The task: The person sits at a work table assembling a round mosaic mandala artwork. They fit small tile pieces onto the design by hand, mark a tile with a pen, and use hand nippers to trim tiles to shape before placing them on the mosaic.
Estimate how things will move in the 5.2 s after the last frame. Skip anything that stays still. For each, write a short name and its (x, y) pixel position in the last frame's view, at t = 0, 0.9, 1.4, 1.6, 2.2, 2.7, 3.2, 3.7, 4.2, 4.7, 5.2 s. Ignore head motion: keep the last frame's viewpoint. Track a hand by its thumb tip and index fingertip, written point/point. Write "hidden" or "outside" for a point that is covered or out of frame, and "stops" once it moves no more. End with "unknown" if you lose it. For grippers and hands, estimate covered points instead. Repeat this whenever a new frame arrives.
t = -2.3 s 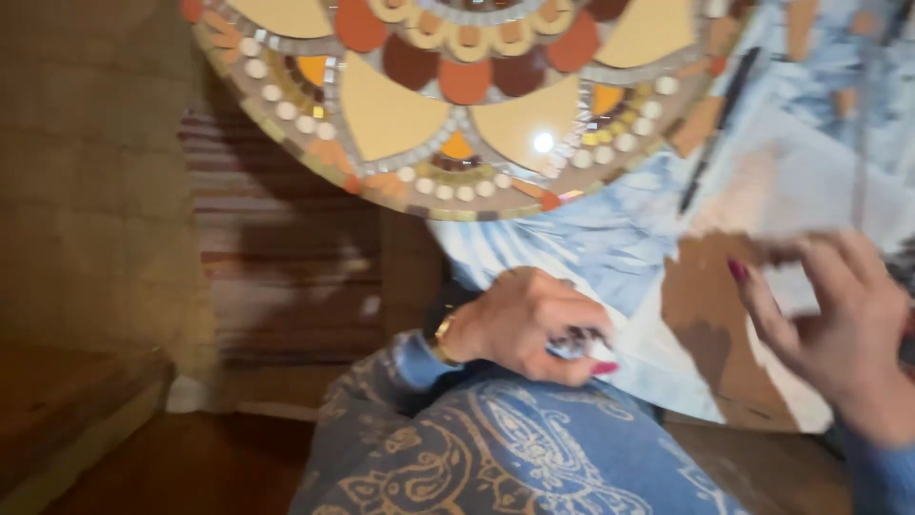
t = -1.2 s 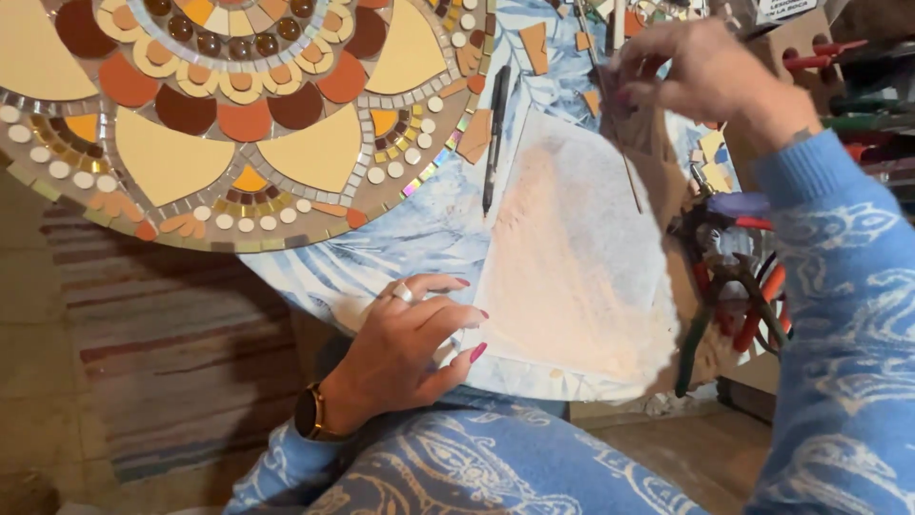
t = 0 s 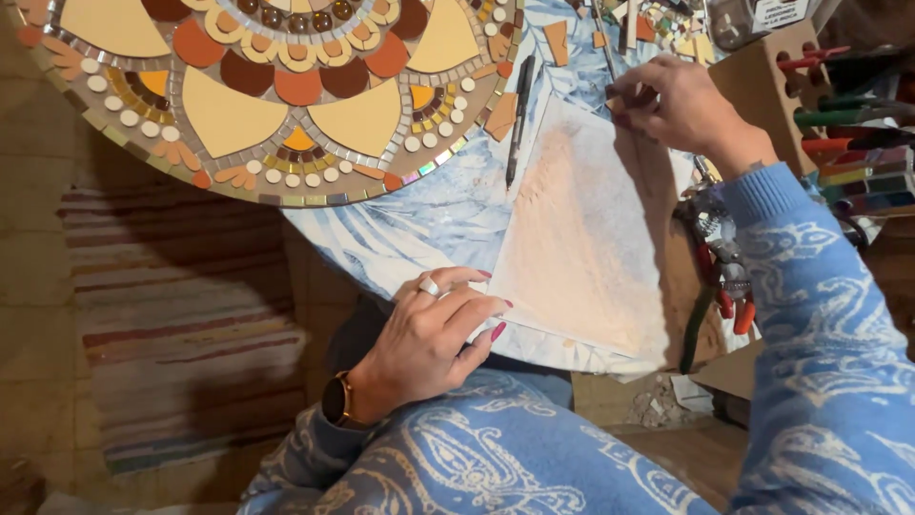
small orange-tan tile piece: (616, 104) (622, 239) (626, 340) (623, 339) (650, 364) (684, 405) (684, 410) (679, 411) (679, 411) (686, 404) (574, 319)
green-handled tile nippers: (711, 286) (711, 286) (711, 286) (711, 286) (781, 376) (687, 420) (684, 425) (676, 425) (675, 426) (694, 407) (734, 252)
left hand: (487, 333)/(501, 309) (588, 324)/(572, 322) (604, 329)/(597, 334) (603, 328)/(598, 340) (631, 357)/(610, 369) (667, 396)/(652, 398) (665, 402)/(650, 398) (660, 404)/(648, 401) (661, 405)/(647, 402) (670, 395)/(654, 398) (557, 320)/(576, 324)
right hand: (631, 118)/(619, 84) (606, 333)/(602, 311) (695, 321)/(801, 292) (679, 325)/(785, 294) (732, 392)/(791, 377) (706, 465)/(695, 403) (695, 459)/(686, 398) (694, 455)/(683, 405) (693, 454)/(681, 414) (696, 430)/(694, 398) (703, 278)/(768, 255)

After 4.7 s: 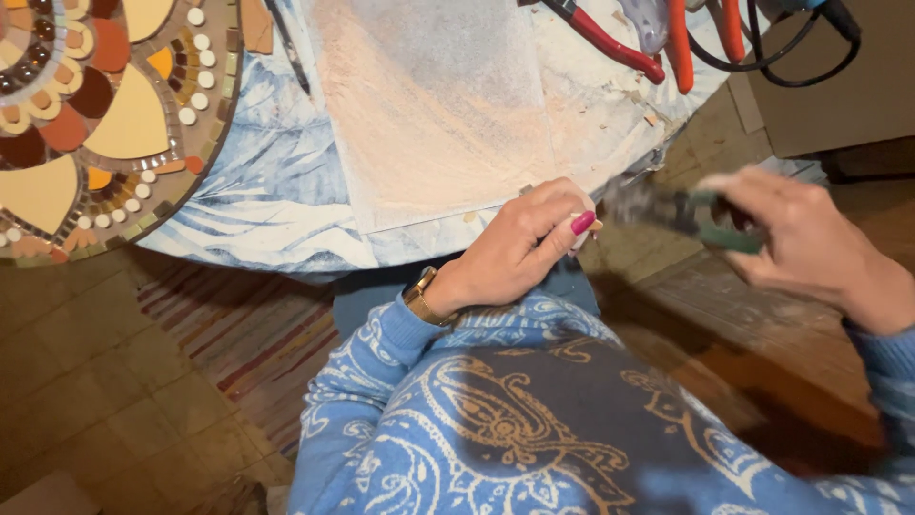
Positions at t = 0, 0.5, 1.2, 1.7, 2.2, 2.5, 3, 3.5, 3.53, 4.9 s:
small orange-tan tile piece: (596, 225) (408, 209) hidden hidden (222, 183) (227, 183) stops
green-handled tile nippers: (675, 212) (632, 7) hidden hidden hidden hidden hidden hidden hidden hidden
left hand: (583, 224)/(586, 233) (402, 220)/(442, 208) (278, 199)/(299, 151) (241, 229)/(214, 212) (256, 205)/(223, 202) (257, 204)/(223, 199) (256, 200)/(223, 195) (258, 201)/(225, 195) stops
right hand: (712, 232)/(696, 198) (645, 58)/outside (311, 186)/(237, 165) (285, 172)/(243, 157) (287, 183)/(232, 169) (284, 179)/(249, 158) (295, 168)/(258, 158) (287, 166)/(250, 158) stops

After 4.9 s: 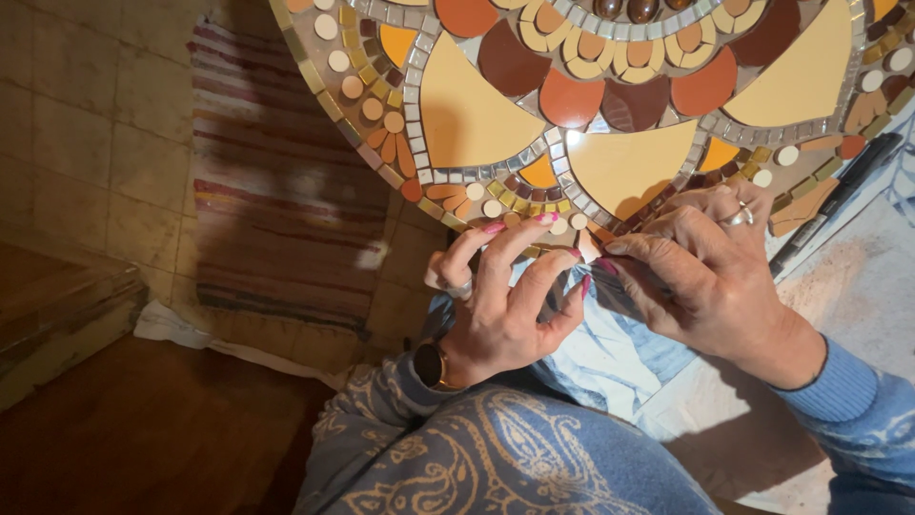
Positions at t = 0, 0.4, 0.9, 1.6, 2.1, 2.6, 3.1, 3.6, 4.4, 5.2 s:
black pen: (833, 205) (833, 205) (833, 205) (833, 205) (833, 205) (875, 228) (872, 231) (912, 285) (704, 252) (685, 268)
right hand: (613, 270)/(611, 237) (613, 268)/(609, 237) (619, 265)/(614, 240) (820, 256)/(849, 269) (831, 265)/(833, 289) (831, 276)/(832, 297) (856, 279)/(849, 295) (839, 315)/(836, 293) (650, 254)/(663, 217) (625, 250)/(640, 226)

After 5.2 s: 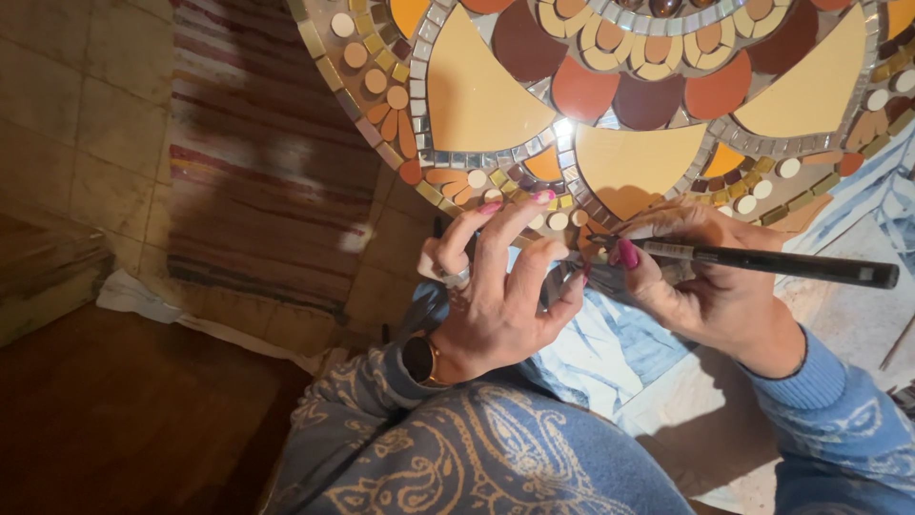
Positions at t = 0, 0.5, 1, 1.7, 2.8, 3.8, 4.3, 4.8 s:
small orange-tan tile piece: (588, 243) (588, 243) (588, 243) (588, 243) (607, 231) (633, 340) (657, 393) (657, 393)
black pen: (746, 259) (749, 266) (758, 275) (700, 286) (673, 272) (819, 472) (749, 473) (765, 509)
left hand: (571, 269)/(553, 245) (570, 270)/(552, 252) (568, 270)/(553, 248) (576, 276)/(560, 254) (564, 283)/(559, 252) (601, 325)/(638, 322) (634, 428)/(662, 388) (631, 405)/(658, 377)
right hand: (625, 256)/(642, 234) (630, 264)/(645, 241) (637, 272)/(657, 256) (635, 285)/(666, 257) (612, 262)/(710, 195) (682, 397)/(747, 375) (648, 395)/(710, 400) (697, 406)/(728, 424)

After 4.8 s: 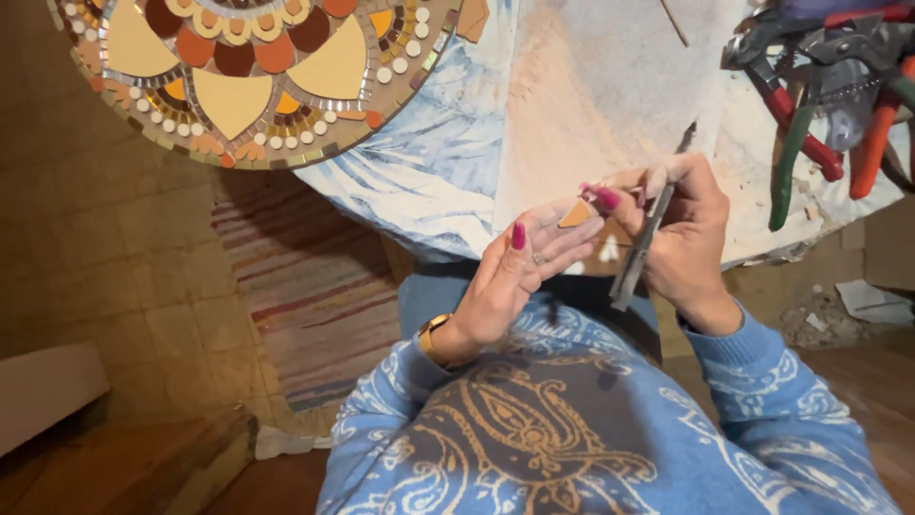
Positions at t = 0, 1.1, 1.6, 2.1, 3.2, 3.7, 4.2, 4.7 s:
small orange-tan tile piece: (575, 215) (592, 245) (630, 246) (634, 234) (660, 246) stops
green-handled tile nippers: (815, 122) (815, 122) (815, 122) (861, 184) (700, 283) stops
black pen: (653, 217) outside outside hidden hidden hidden hidden hidden
left hand: (521, 229)/(569, 203) (584, 243)/(577, 266) (630, 249)/(607, 266) (629, 229)/(623, 245) (657, 247)/(652, 246) (648, 253)/(636, 249) (651, 246)/(632, 248) (656, 247)/(639, 249)
right hand: (610, 199)/(650, 192) outside (775, 205)/outside (820, 249)/(906, 213) (734, 319)/(728, 270) (736, 324)/(738, 274) (730, 316)/(725, 267) (734, 314)/(733, 272)

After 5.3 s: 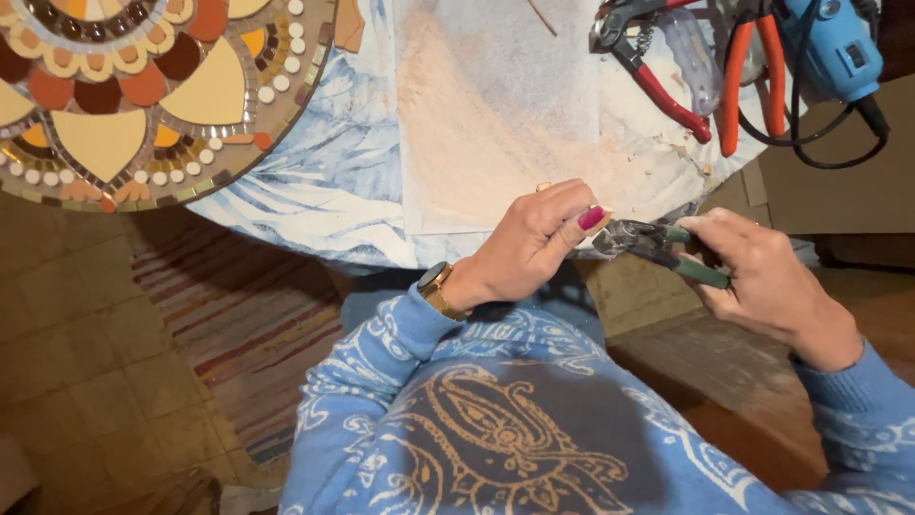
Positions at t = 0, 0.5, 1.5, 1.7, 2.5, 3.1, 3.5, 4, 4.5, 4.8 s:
small orange-tan tile piece: (602, 219) (600, 228) (604, 232) (604, 232) (610, 233) (605, 241) stops
green-handled tile nippers: (658, 243) (647, 248) (642, 256) (643, 256) (646, 258) (644, 261) stops
left hand: (599, 215)/(585, 225) (598, 221)/(591, 229) (602, 228)/(589, 235) (602, 228)/(589, 237) (610, 231)/(595, 235) (605, 234)/(587, 239) (601, 238)/(589, 239) stops
right hand: (691, 264)/(681, 224) (684, 273)/(672, 225) (665, 284)/(664, 230) (667, 283)/(665, 233) (674, 283)/(667, 241) (666, 282)/(663, 253) (676, 286)/(664, 243) (667, 282)/(665, 257) (676, 288)/(664, 242) (667, 280)/(668, 257)

